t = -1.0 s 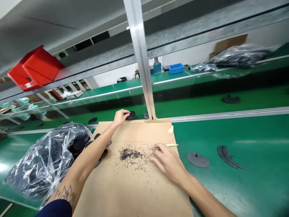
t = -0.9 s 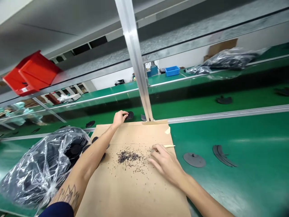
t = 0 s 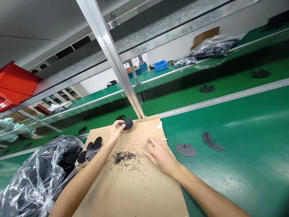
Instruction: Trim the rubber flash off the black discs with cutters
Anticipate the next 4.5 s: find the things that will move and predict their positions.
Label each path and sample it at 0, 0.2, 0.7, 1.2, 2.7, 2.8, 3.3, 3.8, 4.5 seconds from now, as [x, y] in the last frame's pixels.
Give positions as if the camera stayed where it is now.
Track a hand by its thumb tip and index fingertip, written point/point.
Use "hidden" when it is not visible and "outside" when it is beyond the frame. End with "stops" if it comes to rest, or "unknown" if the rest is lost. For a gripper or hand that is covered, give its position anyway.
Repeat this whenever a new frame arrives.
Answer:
curved black piece with peg: [128, 124] [132, 152] [136, 157] [137, 158] [135, 165] [133, 162] [129, 168] [133, 171] [133, 173]
black oval disc: hidden hidden [96, 139] [109, 138] [130, 163] [129, 161] [127, 169] [130, 171] [130, 173]
left hand: [127, 121]/[126, 122] [129, 150]/[128, 148] [100, 139]/[100, 137] [107, 138]/[107, 132] [128, 161]/[128, 153] [128, 162]/[125, 150] [124, 172]/[131, 158] [129, 170]/[132, 165] [129, 173]/[131, 168]
right hand: [145, 152]/[146, 150] [139, 157]/[138, 149] [139, 152]/[141, 159] [140, 152]/[143, 159] [134, 161]/[139, 166] [134, 162]/[136, 165] [135, 165]/[131, 167] [136, 166]/[133, 167] [136, 168]/[129, 168]

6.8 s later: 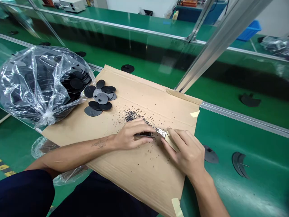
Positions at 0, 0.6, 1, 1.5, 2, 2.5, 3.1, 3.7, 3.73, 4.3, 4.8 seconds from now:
curved black piece with peg: [146, 134] [147, 139] [151, 138] [151, 136] [153, 140] [152, 140] [153, 140] [150, 135] [150, 135] [150, 135] [148, 132]
black oval disc: [146, 136] [147, 140] [151, 139] [151, 137] [153, 141] [153, 142] [153, 142] [151, 136] [151, 136] [150, 137] [148, 133]
cutters with cream handles: [168, 138] [167, 144] [165, 149] [169, 148] [168, 141] [168, 143] [171, 142] [175, 132] stops
left hand: [154, 140]/[156, 132] [154, 143]/[154, 138] [153, 137]/[156, 133] [149, 133]/[155, 130] [147, 133]/[157, 132] [149, 138]/[158, 135] [150, 141]/[159, 136] [150, 135]/[156, 130] [150, 134]/[156, 130] [149, 133]/[154, 131] [148, 133]/[148, 129]
right hand: [163, 137]/[164, 131] [159, 141]/[160, 135] [163, 143]/[160, 138] [166, 143]/[162, 136] [168, 137]/[165, 132] [168, 137]/[164, 135] [173, 137]/[166, 133] [170, 131]/[174, 125] stops

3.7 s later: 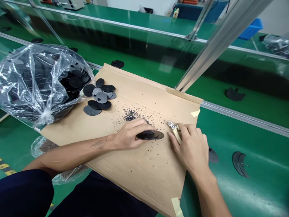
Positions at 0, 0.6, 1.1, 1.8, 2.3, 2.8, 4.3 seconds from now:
curved black piece with peg: [150, 134] [149, 134] [147, 131] [149, 132] [150, 132] [150, 134] [152, 76]
black oval disc: [151, 136] [150, 136] [148, 133] [150, 133] [151, 133] [151, 135] [151, 77]
left hand: [149, 134]/[156, 130] [149, 132]/[154, 131] [148, 132]/[148, 128] [150, 133]/[156, 129] [149, 131]/[150, 131] [147, 133]/[147, 135] [151, 74]/[151, 70]
right hand: [170, 130]/[174, 125] [169, 131]/[176, 125] [168, 130]/[176, 125] [168, 131]/[175, 125] [168, 131]/[174, 125] [168, 131]/[174, 125] [166, 133]/[178, 130]

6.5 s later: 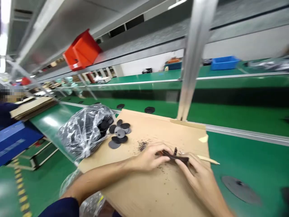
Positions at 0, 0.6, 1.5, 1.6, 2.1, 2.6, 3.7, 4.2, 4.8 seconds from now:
curved black piece with peg: [175, 157] [170, 158] [169, 173] [168, 173] [168, 170] [165, 171] [161, 169] [160, 173] [160, 173]
black oval disc: hidden [120, 132] [163, 150] [162, 151] [159, 159] [160, 165] [158, 168] [157, 171] [157, 171]
left hand: [167, 156]/[172, 154] [116, 135]/[123, 130] [158, 156]/[165, 150] [158, 156]/[165, 145] [157, 155]/[156, 153] [157, 156]/[155, 155] [161, 169]/[165, 161] [162, 170]/[163, 168] [161, 173]/[163, 171]
right hand: [176, 158]/[176, 157] [172, 157]/[182, 170] [168, 162]/[173, 174] [167, 163]/[173, 175] [168, 162]/[175, 175] [163, 165]/[166, 173] [164, 170]/[159, 167] [165, 171]/[157, 168] [163, 173]/[155, 170]

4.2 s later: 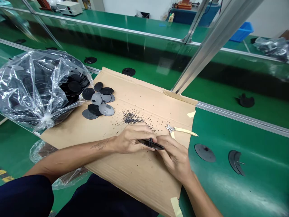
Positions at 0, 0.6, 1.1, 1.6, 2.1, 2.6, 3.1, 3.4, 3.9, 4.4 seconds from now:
cutters with cream handles: [176, 131] [176, 131] [176, 131] [173, 132] [172, 129] [167, 138] [167, 140] [168, 137] [169, 134] [170, 138]
curved black piece with peg: [150, 143] [150, 144] [151, 139] [146, 128] [147, 132] [149, 133] [147, 135] [146, 134] [147, 131] [149, 135]
black oval disc: [150, 145] [150, 146] [151, 141] [147, 131] [148, 134] [149, 135] [147, 137] [146, 136] [147, 133] [150, 137]
left hand: [156, 145]/[157, 143] [156, 149]/[157, 146] [155, 144]/[163, 135] [153, 131]/[153, 128] [154, 134]/[156, 130] [154, 137]/[156, 130] [155, 140]/[156, 133] [154, 138]/[155, 132] [152, 134]/[157, 126] [154, 139]/[154, 134]
right hand: [158, 145]/[150, 141] [156, 147]/[148, 144] [158, 142]/[151, 135] [169, 135]/[176, 124] [171, 132]/[169, 124] [162, 139]/[162, 130] [163, 140]/[164, 134] [164, 135]/[165, 129] [165, 133]/[168, 125] [158, 138]/[162, 130]

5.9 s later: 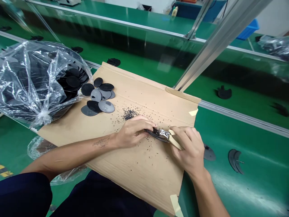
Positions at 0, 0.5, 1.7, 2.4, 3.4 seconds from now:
cutters with cream handles: [171, 137] [171, 139] [173, 132] [175, 131] [179, 129]
curved black piece with peg: [156, 134] [157, 135] [149, 133] [149, 125] [161, 136]
black oval disc: [156, 136] [157, 137] [149, 134] [149, 126] [152, 134]
left hand: [150, 130]/[154, 131] [153, 134]/[155, 134] [151, 134]/[162, 124] [151, 127]/[160, 119] [155, 127]/[156, 130]
right hand: [173, 133]/[169, 129] [174, 133]/[169, 132] [174, 129]/[173, 124] [171, 131]/[175, 121] [165, 134]/[168, 145]

